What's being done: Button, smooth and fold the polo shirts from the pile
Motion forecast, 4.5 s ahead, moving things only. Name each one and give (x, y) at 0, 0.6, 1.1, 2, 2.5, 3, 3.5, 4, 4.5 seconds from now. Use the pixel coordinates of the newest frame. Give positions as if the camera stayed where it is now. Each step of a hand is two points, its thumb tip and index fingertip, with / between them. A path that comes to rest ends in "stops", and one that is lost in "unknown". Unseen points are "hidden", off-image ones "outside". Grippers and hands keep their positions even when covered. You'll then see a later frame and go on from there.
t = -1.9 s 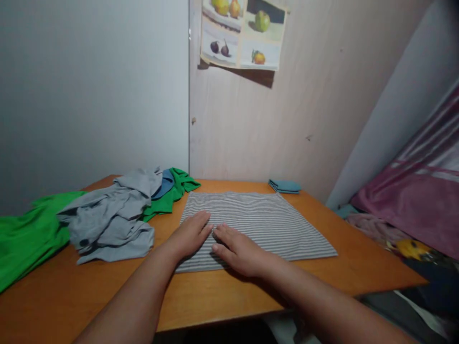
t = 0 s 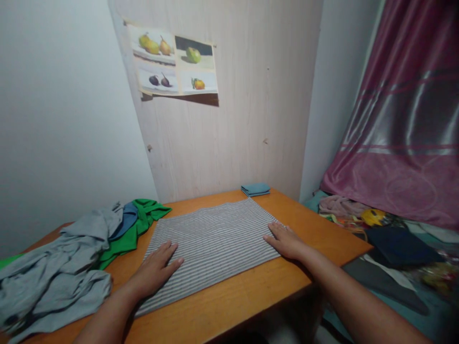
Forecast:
grey and white striped polo shirt: (214, 241) (214, 241) (214, 241) (194, 237) (207, 234) (221, 231) (219, 234) (210, 238) (208, 176)
left hand: (181, 260)/(176, 245) (184, 273)/(182, 264) (193, 285)/(192, 271) (266, 214)/(266, 216) unknown
right hand: (266, 238)/(269, 226) (274, 255)/(270, 241) (296, 255)/(281, 239) (277, 218)/(278, 208) unknown

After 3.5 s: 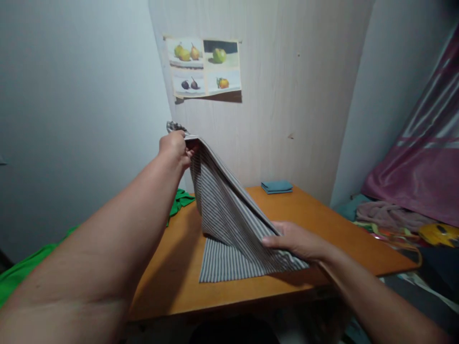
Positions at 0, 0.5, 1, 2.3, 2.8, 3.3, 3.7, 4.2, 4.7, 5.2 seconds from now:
grey and white striped polo shirt: (229, 222) (222, 225) (224, 170) (235, 240) stops
right hand: (265, 241)/(261, 239) (280, 188)/(277, 190) (284, 168)/(278, 162) (327, 251)/(310, 240) (332, 235)/(325, 229) (314, 238)/(316, 242) (270, 238)/(279, 246) (268, 244)/(278, 250) (269, 244)/(279, 251) (268, 244)/(268, 240)

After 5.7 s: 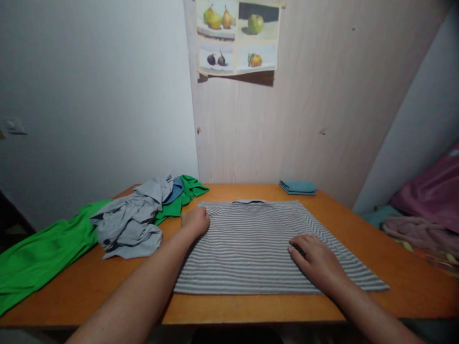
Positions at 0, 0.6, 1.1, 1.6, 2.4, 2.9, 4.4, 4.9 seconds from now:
left hand: (207, 216)/(206, 219) (237, 222)/(226, 215) (240, 222)/(233, 212) (241, 222)/(234, 212) (241, 223)/(234, 212) (242, 221)/(234, 212) (231, 226)/(227, 217) (215, 243)/(212, 227)
right hand: (292, 249)/(290, 246) (288, 248)/(288, 235) (295, 225)/(298, 214) (252, 201)/(257, 192) (236, 211)/(238, 203) (253, 207)/(260, 200) (324, 224)/(324, 216) (331, 244)/(330, 234)

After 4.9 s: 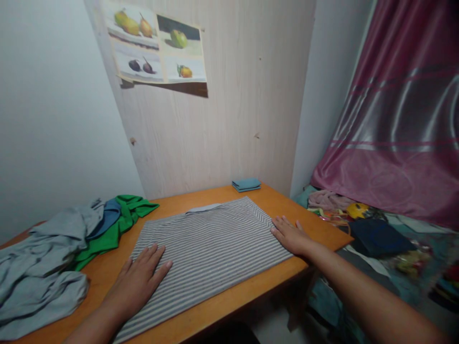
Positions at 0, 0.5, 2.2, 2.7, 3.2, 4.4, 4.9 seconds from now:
left hand: (167, 266)/(163, 248) (167, 265)/(162, 248) (178, 268)/(170, 252) (178, 268)/(170, 253) (174, 267)/(168, 252) (155, 284)/(156, 271) (117, 338)/(116, 339)
right hand: (271, 229)/(272, 220) (280, 224)/(284, 230) unknown

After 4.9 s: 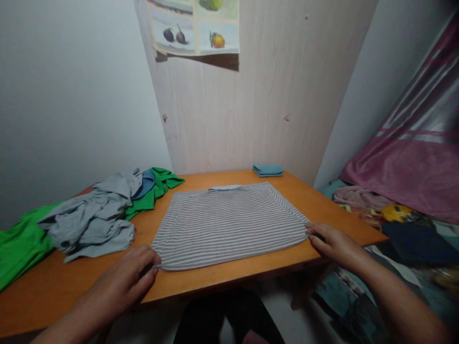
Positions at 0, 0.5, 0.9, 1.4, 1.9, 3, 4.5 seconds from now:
grey and white striped polo shirt: (229, 225) (226, 210) stops
left hand: (158, 271)/(157, 272) (165, 221)/(161, 227) (164, 224)/(162, 218) (163, 221)/(162, 221) (163, 217)/(159, 223) (222, 234)/(216, 217) (169, 247)/(172, 232)
right hand: (312, 238)/(306, 237) (296, 204)/(293, 206) (303, 204)/(300, 201) (299, 207)/(298, 208) (302, 202)/(303, 206) (247, 232)/(249, 215) (296, 225)/(287, 215)

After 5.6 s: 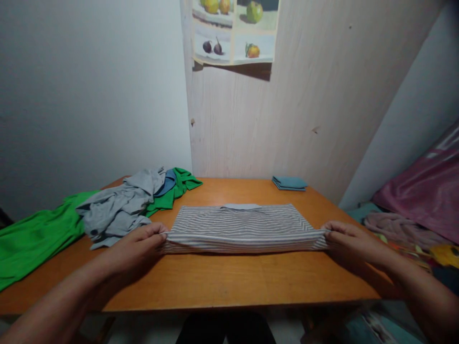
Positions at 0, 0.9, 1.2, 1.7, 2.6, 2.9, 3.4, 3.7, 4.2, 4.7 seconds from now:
grey and white striped polo shirt: (242, 229) (239, 210) (237, 205) (241, 203) (241, 203) (241, 203) (241, 203) (244, 206) (245, 185) (247, 223)
left hand: (172, 239)/(166, 245) (192, 200)/(186, 205) (191, 205)/(184, 208) (190, 202)/(185, 202) (210, 220)/(209, 207) (230, 216)/(230, 205) (211, 211)/(211, 208) (207, 212)/(204, 211) (203, 197)/(197, 199) (190, 242)/(189, 246)
right hand: (323, 237)/(326, 240) (286, 204)/(290, 207) (292, 204)/(293, 204) unknown

